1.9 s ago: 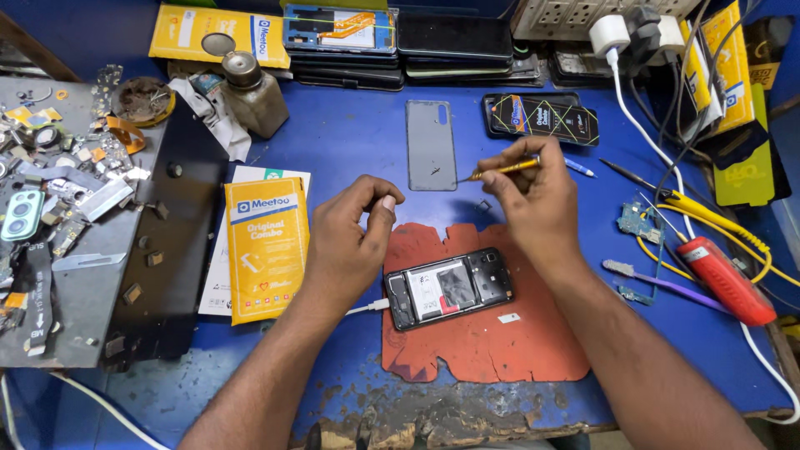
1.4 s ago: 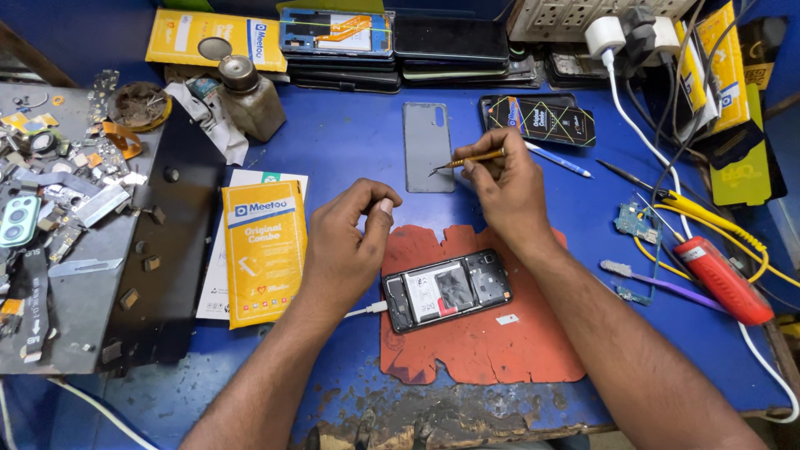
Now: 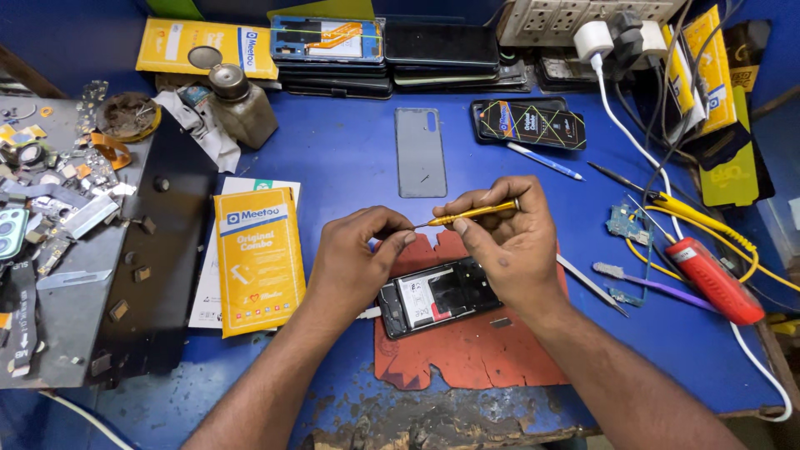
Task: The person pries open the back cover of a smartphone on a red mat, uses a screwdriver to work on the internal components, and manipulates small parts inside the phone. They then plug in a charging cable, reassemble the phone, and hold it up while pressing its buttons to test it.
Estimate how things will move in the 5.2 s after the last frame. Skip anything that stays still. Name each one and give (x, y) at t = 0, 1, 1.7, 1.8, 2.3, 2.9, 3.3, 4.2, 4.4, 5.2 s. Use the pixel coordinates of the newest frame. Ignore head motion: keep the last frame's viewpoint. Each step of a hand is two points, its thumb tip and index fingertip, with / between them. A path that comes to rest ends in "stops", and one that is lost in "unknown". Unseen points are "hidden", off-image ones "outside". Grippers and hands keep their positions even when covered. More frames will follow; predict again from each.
yellow precision screwdriver: (472, 214) (476, 213) (477, 214) (475, 214) (486, 213) (442, 257) (439, 258) hidden hidden hidden
left hand: (412, 234)/(406, 229) (416, 238)/(411, 229) (414, 238)/(411, 230) (415, 239)/(411, 230) (408, 229)/(404, 225) (391, 208)/(385, 206) (392, 208)/(387, 207) (386, 212)/(379, 206) stops
right hand: (462, 223)/(485, 199) (467, 221)/(493, 198) (467, 221)/(493, 198) (466, 222)/(493, 197) (476, 222)/(508, 196) (429, 272)/(441, 239) (424, 272)/(436, 243) (396, 315)/(372, 290) (389, 314)/(367, 284) (385, 313)/(368, 283)

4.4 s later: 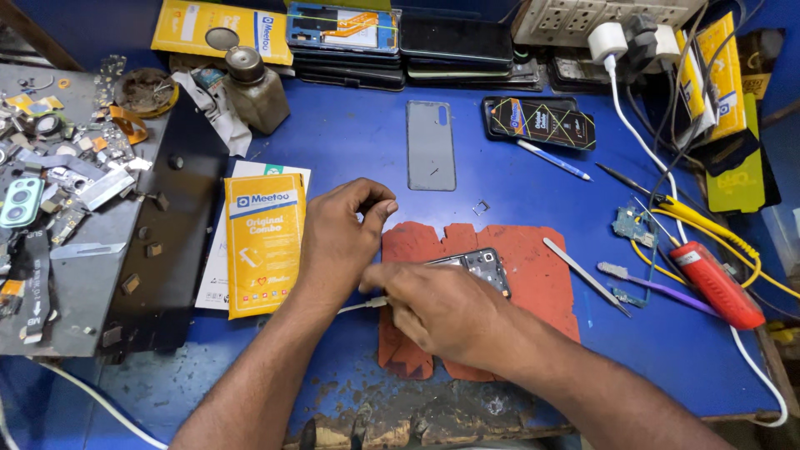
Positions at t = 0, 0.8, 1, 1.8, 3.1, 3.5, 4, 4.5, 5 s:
yellow precision screwdriver: hidden hidden hidden (494, 227) (531, 217) (546, 256) (530, 252) (520, 254) (491, 255)
opened black smartphone: (461, 266) (461, 266) (461, 266) (461, 266) (461, 266) (461, 266) (461, 266) (461, 266) (458, 283)
left hand: (395, 203)/(386, 197) (394, 205)/(388, 200) (395, 207)/(390, 201) (424, 238)/(416, 232) (422, 226)/(415, 218) (425, 223)/(405, 228) (420, 223)/(404, 225) (424, 225)/(408, 226) (419, 247)/(426, 237)
right hand: (393, 304)/(372, 274) (389, 303)/(373, 272) (397, 287)/(390, 256) (469, 238)/(507, 209) (497, 224)/(547, 198) (533, 267)/(554, 237) (510, 262)/(532, 236) (505, 263)/(523, 236) (488, 263)/(491, 240)

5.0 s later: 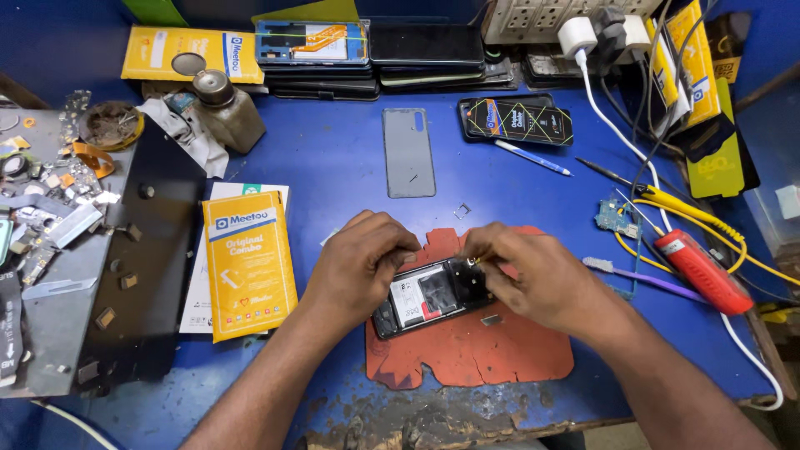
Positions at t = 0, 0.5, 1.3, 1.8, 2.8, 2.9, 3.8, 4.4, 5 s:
yellow precision screwdriver: (478, 257) (483, 259) (501, 262) (491, 268) (504, 250) (516, 237) (509, 242) (499, 238) (484, 193)
left hand: (405, 255)/(411, 245) (423, 267)/(417, 257) (436, 280)/(417, 263) (435, 279)/(419, 269) (441, 302)/(429, 258) (437, 301)/(430, 254) (430, 306)/(424, 261) stops
right hand: (475, 266)/(476, 242) (479, 269)/(478, 246) (483, 275)/(515, 248) (473, 277)/(501, 256) (482, 264)/(512, 233) (496, 250)/(524, 220) (491, 253)/(507, 224) (485, 249)/(496, 224) (483, 251)/(490, 226)

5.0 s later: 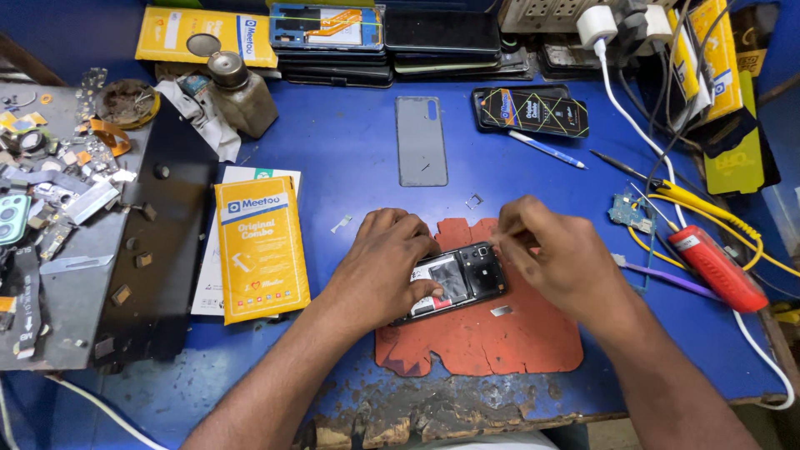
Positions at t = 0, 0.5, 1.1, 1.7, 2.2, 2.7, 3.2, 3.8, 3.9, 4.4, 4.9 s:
yellow precision screwdriver: (495, 184) (484, 149) (463, 129) (498, 176) (492, 203) (497, 206) (459, 260) (446, 286) (447, 287) hidden hidden
left hand: (438, 295)/(435, 252) (445, 285)/(433, 251) (436, 256)/(424, 236) (428, 227)/(416, 204) (436, 234)/(427, 230) (434, 235)/(425, 231) (380, 188)/(378, 183) (388, 187)/(386, 184) (388, 188)/(388, 186) (391, 189)/(393, 185) (401, 198)/(400, 191)
right hand: (493, 243)/(500, 217) (471, 159)/(490, 130) (455, 137)/(468, 112) (487, 185)/(514, 154) (484, 212)/(510, 181) (484, 215)/(513, 185) (450, 275)/(462, 244) (439, 304)/(442, 279) (438, 303)/(441, 279) (430, 315)/(421, 291) (422, 317)/(414, 292)

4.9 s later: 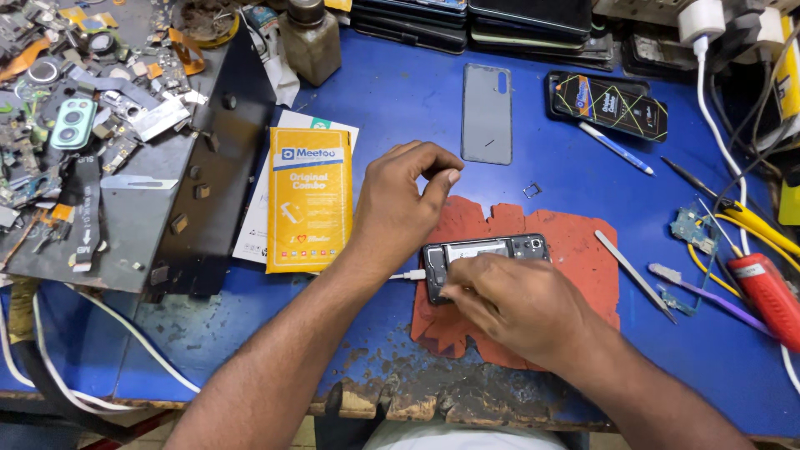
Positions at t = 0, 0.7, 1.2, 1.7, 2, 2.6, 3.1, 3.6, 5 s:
yellow precision screwdriver: hidden (589, 210) (578, 221) (575, 221) (564, 223) (564, 223) (547, 217) (481, 233) hidden
opened black smartphone: (485, 261) (485, 261) (485, 261) (485, 261) (485, 261) (485, 261) (485, 261) (485, 261) (455, 276)
left hand: (454, 175)/(454, 167) (481, 225)/(469, 213) (477, 234)/(468, 223) (475, 233)/(463, 220) (477, 233)/(464, 221) (470, 235)/(463, 222) (468, 205)/(472, 180) (421, 141)/(431, 137) (419, 243)/(414, 234)
right hand: (454, 300)/(452, 274) (541, 220)/(598, 198) (525, 233)/(572, 208) (520, 230)/(571, 207) (512, 234)/(559, 212) (508, 232)/(550, 208) (506, 234)/(543, 196) (465, 247)/(478, 219) (430, 245)/(428, 219)

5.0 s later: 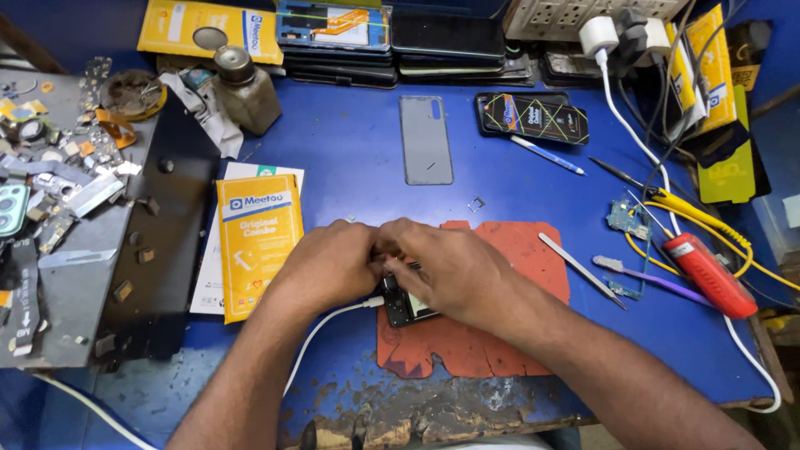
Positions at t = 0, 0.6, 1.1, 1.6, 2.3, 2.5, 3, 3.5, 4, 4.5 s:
yellow precision screwdriver: hidden hidden (535, 241) (587, 284) stops
red glue tube with needle tip: (710, 275) (710, 275) (710, 275) (701, 267) (606, 317) (511, 357) (486, 360) (485, 359) (489, 365) (500, 386)
opened black smartphone: (422, 295) (423, 295) (438, 285) stops
left hand: (384, 268)/(379, 260) (383, 267)/(375, 261) (369, 266)/(361, 268) (363, 196)/(361, 192) (294, 187)/(301, 181) (360, 269)/(359, 250) (414, 339)/(366, 268) (419, 340)/(369, 264) (423, 340)/(365, 262) (409, 346)/(371, 262)
right hand: (391, 269)/(385, 245) (392, 270)/(381, 247) (513, 250)/(523, 232) (667, 267)/(698, 241) (581, 322)/(599, 281) (489, 353)/(495, 303) (479, 365)/(475, 315) (481, 367)/(475, 314) (487, 372)/(481, 321) (498, 389)/(492, 343)

